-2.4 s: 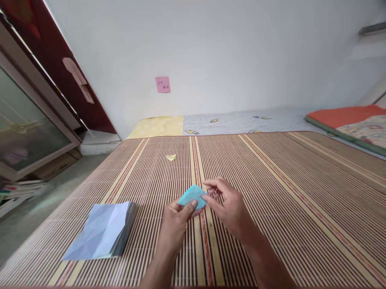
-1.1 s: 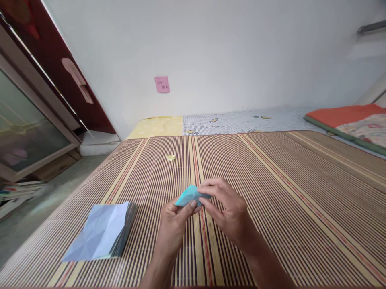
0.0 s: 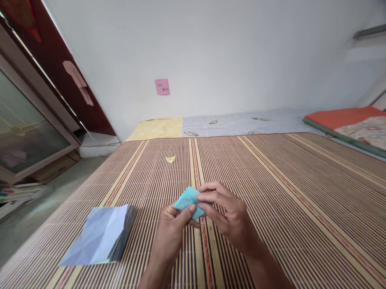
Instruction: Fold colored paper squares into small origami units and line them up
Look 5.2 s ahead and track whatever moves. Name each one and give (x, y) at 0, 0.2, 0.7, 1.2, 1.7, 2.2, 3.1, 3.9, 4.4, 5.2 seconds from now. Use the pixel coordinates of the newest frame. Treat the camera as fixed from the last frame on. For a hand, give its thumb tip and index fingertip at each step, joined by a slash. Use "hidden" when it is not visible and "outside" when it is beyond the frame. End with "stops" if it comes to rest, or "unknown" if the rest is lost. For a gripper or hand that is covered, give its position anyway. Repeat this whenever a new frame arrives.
turquoise origami paper: (189, 201) (192, 201) (195, 199) (192, 202) (200, 198) (189, 195) (191, 196) (198, 214) (203, 219) (193, 201)
left hand: (197, 205)/(199, 208) (196, 204)/(201, 204) (188, 198)/(197, 196) (194, 202)/(194, 196) (195, 202)/(195, 207) (186, 197)/(187, 198) (185, 200)/(182, 201) (197, 204)/(192, 207) (199, 208)/(196, 211) (188, 198)/(189, 208)
right hand: (203, 203)/(194, 199) (204, 206)/(193, 210) (209, 207)/(202, 216) (201, 195)/(203, 201) (200, 201)/(205, 208) (201, 196)/(199, 197) (198, 198)/(202, 205) (201, 205)/(203, 198) (204, 198)/(212, 212) (194, 213)/(205, 222)

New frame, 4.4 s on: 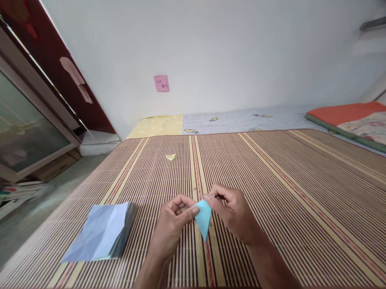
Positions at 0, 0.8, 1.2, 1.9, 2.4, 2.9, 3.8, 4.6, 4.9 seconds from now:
turquoise origami paper: (203, 217) (193, 198) (192, 198) (199, 201) (196, 199) (183, 208) (189, 205) (205, 210) (197, 201)
left hand: (199, 206)/(196, 208) (188, 196)/(189, 205) (188, 194)/(187, 205) (191, 196)/(195, 196) (198, 200)/(190, 195) (186, 205)/(188, 191) (187, 207)/(190, 211) (202, 203)/(209, 208) (195, 198)/(198, 201)
right hand: (204, 196)/(212, 209) (194, 211)/(204, 220) (198, 214)/(206, 224) (195, 200)/(199, 203) (202, 196)/(194, 190) (194, 211)/(186, 207) (206, 202)/(197, 207) (206, 193)/(206, 202) (203, 195)/(204, 202)

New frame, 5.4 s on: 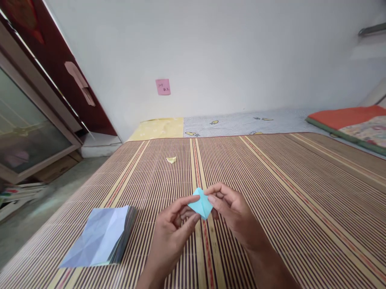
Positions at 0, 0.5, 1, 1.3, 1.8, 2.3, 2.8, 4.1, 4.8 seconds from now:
turquoise origami paper: (201, 204) (195, 203) (195, 209) (207, 224) (196, 197) (191, 197) (191, 201) (194, 205) (195, 208)
left hand: (199, 213)/(198, 199) (190, 204)/(194, 199) (193, 204)/(188, 197) (204, 213)/(200, 217) (191, 202)/(189, 200) (188, 203)/(189, 201) (187, 201)/(183, 196) (190, 200)/(189, 204) (189, 202)/(190, 210)
right hand: (209, 197)/(206, 198) (202, 200)/(203, 206) (201, 204)/(204, 209) (205, 213)/(202, 210) (200, 201)/(196, 206) (200, 203)/(196, 203) (200, 202)/(201, 208) (197, 207)/(195, 206) (197, 206)/(194, 209)

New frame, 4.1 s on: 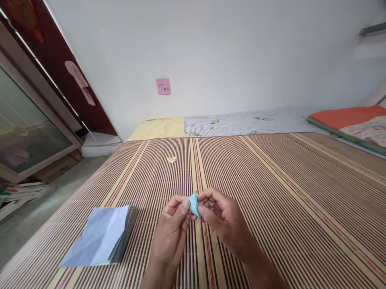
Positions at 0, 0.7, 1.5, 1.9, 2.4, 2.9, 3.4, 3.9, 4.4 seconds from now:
turquoise origami paper: (194, 205) (196, 208) (194, 202) (193, 199) (196, 205) (198, 211) (193, 198) (194, 197) (193, 200)
left hand: (191, 200)/(190, 204) (190, 202)/(191, 210) (191, 204)/(190, 206) (192, 204)/(189, 202) (195, 205)/(194, 211) (198, 203)/(198, 202) (187, 199)/(184, 197) (191, 202)/(192, 201) (192, 201)/(188, 198)
right hand: (198, 206)/(196, 205) (198, 206)/(195, 209) (202, 204)/(194, 207) (199, 206)/(192, 199) (202, 203)/(201, 209) (201, 205)/(202, 211) (193, 205)/(192, 207) (204, 204)/(195, 204) (200, 201)/(201, 204)

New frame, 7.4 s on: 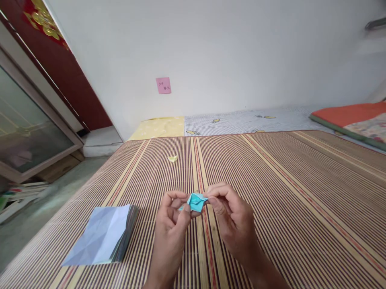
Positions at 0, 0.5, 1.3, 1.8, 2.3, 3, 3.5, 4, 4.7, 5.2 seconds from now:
turquoise origami paper: (195, 202) (186, 206) (191, 207) (194, 213) (195, 208) (198, 208) (196, 210) (190, 162) (183, 159) (182, 159)
left hand: (190, 201)/(187, 196) (185, 200)/(188, 195) (184, 193)/(198, 194) (195, 203)/(197, 203) (190, 199)/(197, 192) (193, 199)/(202, 198) (189, 198)/(200, 198) (168, 197)/(173, 194) stops
right hand: (212, 197)/(207, 202) (198, 208)/(191, 206) (199, 201)/(194, 205) (196, 208)/(193, 213) (210, 200)/(203, 202) (207, 199)/(206, 204) (203, 205)/(198, 210) (191, 159)/(192, 158) (183, 156)/(185, 153) (183, 157)/(184, 153)

